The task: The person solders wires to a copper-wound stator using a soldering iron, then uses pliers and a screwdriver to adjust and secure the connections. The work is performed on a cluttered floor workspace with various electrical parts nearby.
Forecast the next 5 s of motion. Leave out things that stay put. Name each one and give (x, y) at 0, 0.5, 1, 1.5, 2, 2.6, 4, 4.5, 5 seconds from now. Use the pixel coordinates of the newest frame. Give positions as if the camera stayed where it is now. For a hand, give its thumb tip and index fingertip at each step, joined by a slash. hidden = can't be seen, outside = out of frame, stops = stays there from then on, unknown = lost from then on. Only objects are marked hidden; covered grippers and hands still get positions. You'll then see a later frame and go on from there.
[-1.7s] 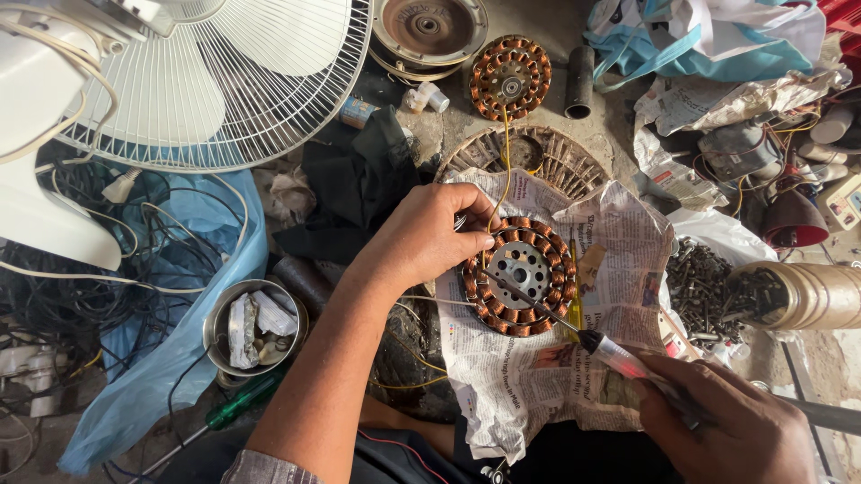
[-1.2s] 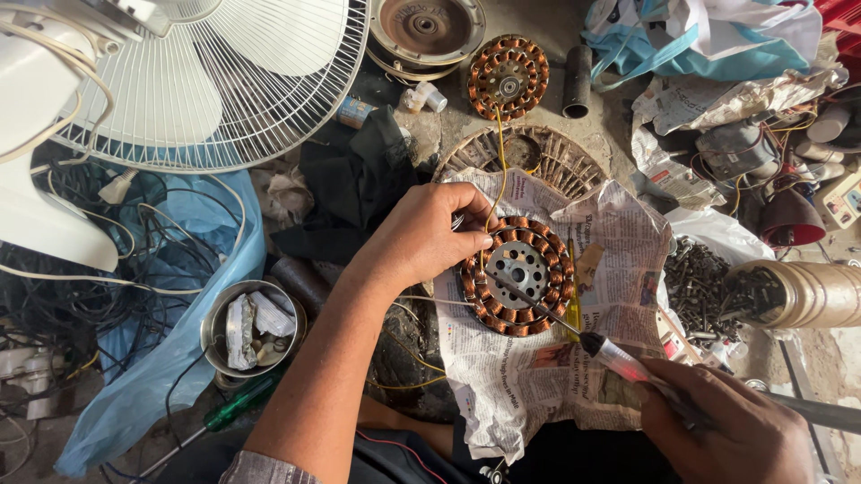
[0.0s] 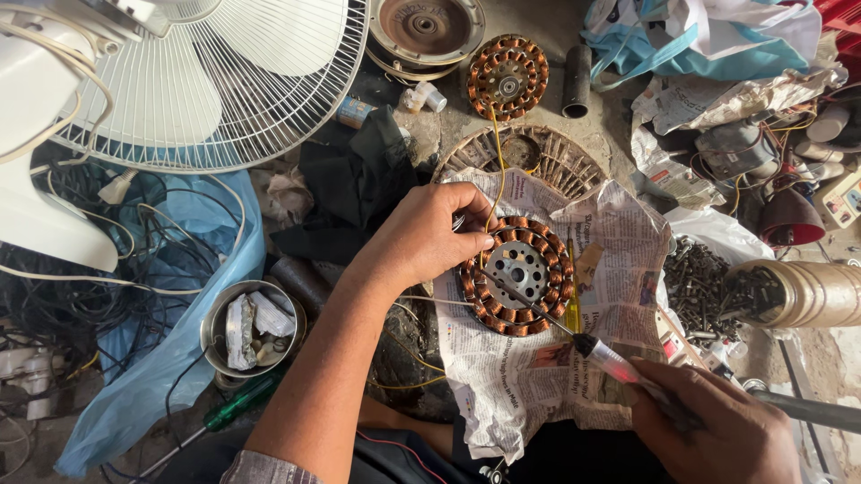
soldering iron with white and red handle: (593, 350) (584, 346) (638, 349) (593, 353) (588, 352) (598, 352) (589, 378) stops
small coil of silver solder wire: (457, 221) (454, 219) (456, 219) (458, 217) (459, 215) (456, 215) (422, 288) (436, 281) (437, 284)
left hand: (488, 242)/(483, 224) (487, 240)/(478, 225) (487, 239)/(480, 220) (489, 238)/(484, 219) (488, 232)/(485, 215) (487, 233)/(482, 214) (404, 276)/(401, 269) (408, 272)/(408, 264) (412, 274)/(415, 265)
right hand: (641, 404)/(646, 364) (639, 410)/(636, 371) (680, 408)/(693, 379) (629, 403)/(642, 372) (621, 399)/(636, 371) (642, 407)/(652, 372) (630, 424)/(611, 395) (627, 412)/(603, 401) (630, 410)/(604, 390)

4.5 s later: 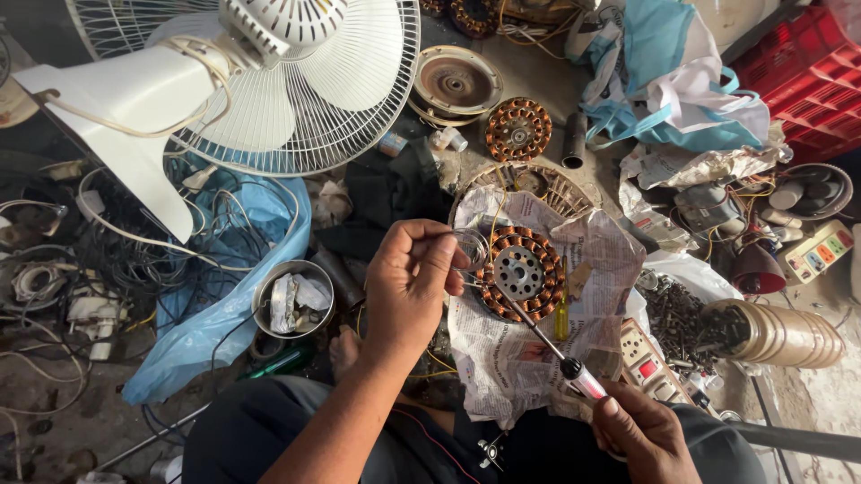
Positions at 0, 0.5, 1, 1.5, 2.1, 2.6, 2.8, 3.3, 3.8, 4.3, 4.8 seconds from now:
soldering iron with white and red handle: (576, 372) (577, 373) (579, 374) (579, 374) (579, 372) (595, 345) (582, 339) (575, 335) (587, 337) (677, 347) (671, 343)
small coil of silver solder wire: (468, 249) (469, 251) (469, 250) (472, 250) (470, 250) (479, 198) hidden hidden hidden hidden hidden
left hand: (449, 240)/(448, 235) (451, 241)/(453, 237) (453, 241)/(454, 236) (454, 241)/(457, 236) (455, 243)/(455, 237) (491, 198)/(480, 206) (506, 220)/(483, 222) (511, 226)/(489, 223) (511, 227)/(490, 223) (506, 213)/(493, 215) (503, 212)/(490, 215)
right hand: (611, 401)/(591, 397) (613, 400)/(592, 388) (616, 401)/(597, 387) (616, 401)/(597, 385) (615, 399)/(597, 385) (635, 387)/(634, 362) (617, 379)/(618, 349) (607, 372)/(609, 344) (622, 380)/(629, 352) (699, 387)/(700, 380) (691, 386)/(694, 376)

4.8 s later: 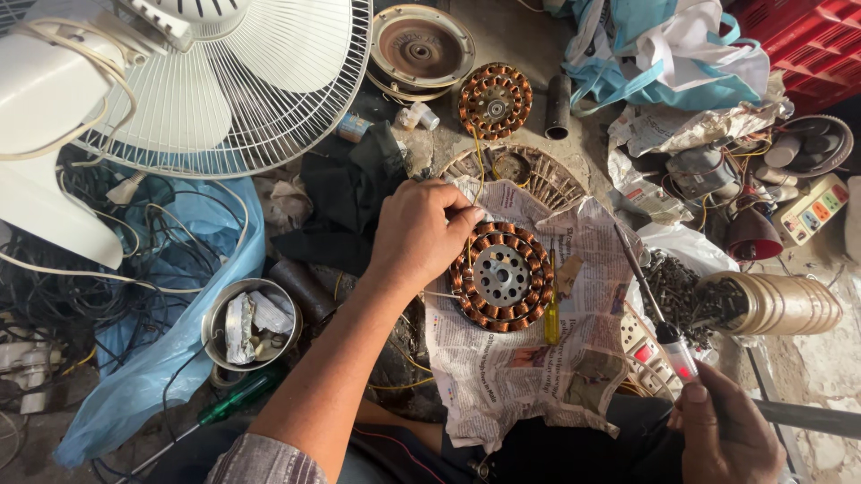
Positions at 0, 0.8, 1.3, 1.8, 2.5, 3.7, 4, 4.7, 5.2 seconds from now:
soldering iron with white and red handle: (671, 342) (823, 400) (854, 462) (848, 437) (632, 231) (619, 228) stops
small coil of silver solder wire: hidden (319, 345) outside outside (232, 371) hidden hidden hidden hidden
white lead wire: (432, 293) (432, 293) (432, 293) (432, 293) (432, 293) (463, 190) (418, 207) (466, 184) (445, 201)
left hand: (480, 213)/(465, 217) (310, 353)/(290, 329) outside/(271, 479) outside (207, 371)/(209, 352) (459, 242)/(459, 223) (426, 208)/(423, 192) (463, 228)/(468, 215) (403, 238)/(399, 236)
right hand: (694, 390)/(696, 376) (785, 443)/(779, 424) outside/(793, 477) (808, 477)/(801, 457) (634, 254)/(634, 243) (660, 238)/(654, 218) (596, 312)/(586, 286) (520, 201)/(517, 161) (532, 205)/(532, 194)

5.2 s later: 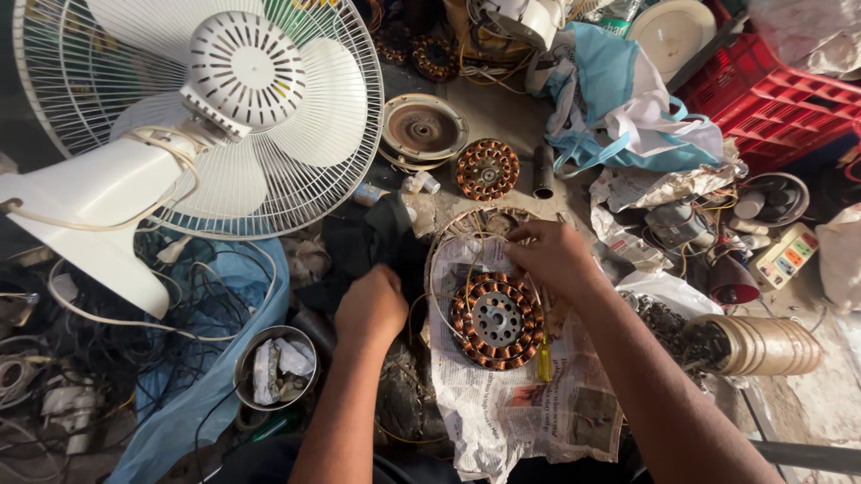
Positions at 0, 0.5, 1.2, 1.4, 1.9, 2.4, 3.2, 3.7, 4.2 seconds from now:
red-handled wire-stripping pliers: hidden hidden hidden hidden outside outside outside outside (511, 284)
white lead wire: (436, 250) (430, 246) (446, 241) (453, 236) (450, 243) (458, 264) (441, 257) (459, 252) (465, 245)
left hand: (400, 284)/(397, 282) (417, 297)/(419, 309) (435, 255)/(433, 243) (451, 252)/(449, 242) (445, 249)/(437, 246) (446, 276)/(443, 275) (422, 257)/(420, 253) (450, 258)/(448, 256) (464, 256)/(470, 256)
right hand: (508, 250)/(509, 242) (513, 256)/(510, 237) (482, 260)/(485, 227) (486, 244)/(484, 232) (580, 431)/(577, 409) outside outside outside/(727, 473) (511, 318)/(525, 240)

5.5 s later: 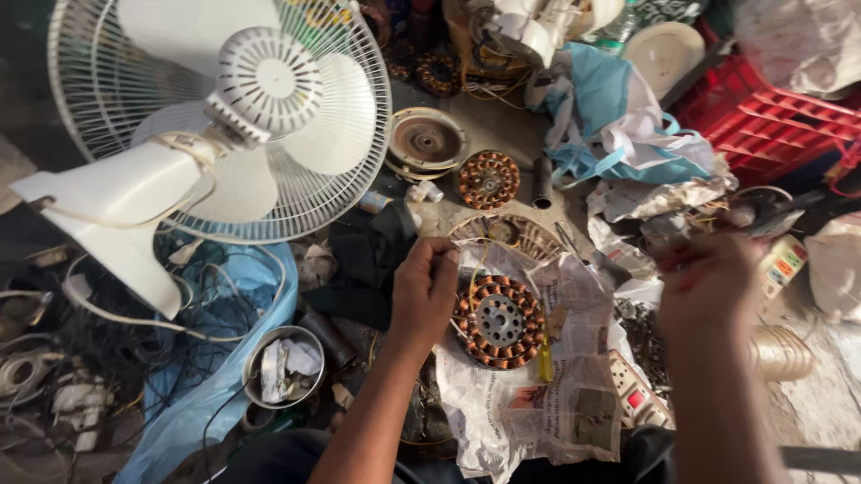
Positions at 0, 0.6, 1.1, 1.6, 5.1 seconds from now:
red-handled wire-stripping pliers: (767, 223) outside hidden hidden hidden
white lead wire: (460, 243) (503, 251) (445, 252) stops
left hand: (457, 252)/(459, 252) (511, 262)/(507, 256) (448, 235)/(441, 224) (515, 399)/(516, 390) outside
right hand: (694, 240)/(705, 235) outside outside outside/(602, 460) unknown

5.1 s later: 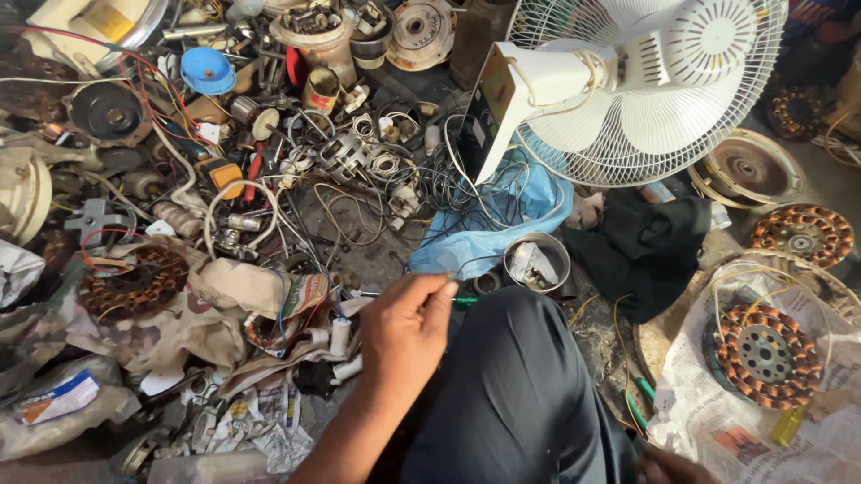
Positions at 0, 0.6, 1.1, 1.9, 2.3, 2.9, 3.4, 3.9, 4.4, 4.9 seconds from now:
thin green wire: (457, 282) (632, 393) (628, 368) (755, 431) (740, 436) (768, 403) (784, 394) (776, 413) (795, 422) (791, 428)
small brown piece of sandpaper: (822, 429) (822, 429) (822, 429) (822, 429) (822, 429) (822, 429) (844, 428) outside outside outside
left hand: (452, 287)/(445, 280) (548, 401)/(541, 391) (424, 293)/(424, 284) outside outside (694, 392)/(688, 383) (729, 413)/(727, 399) outside outside outside

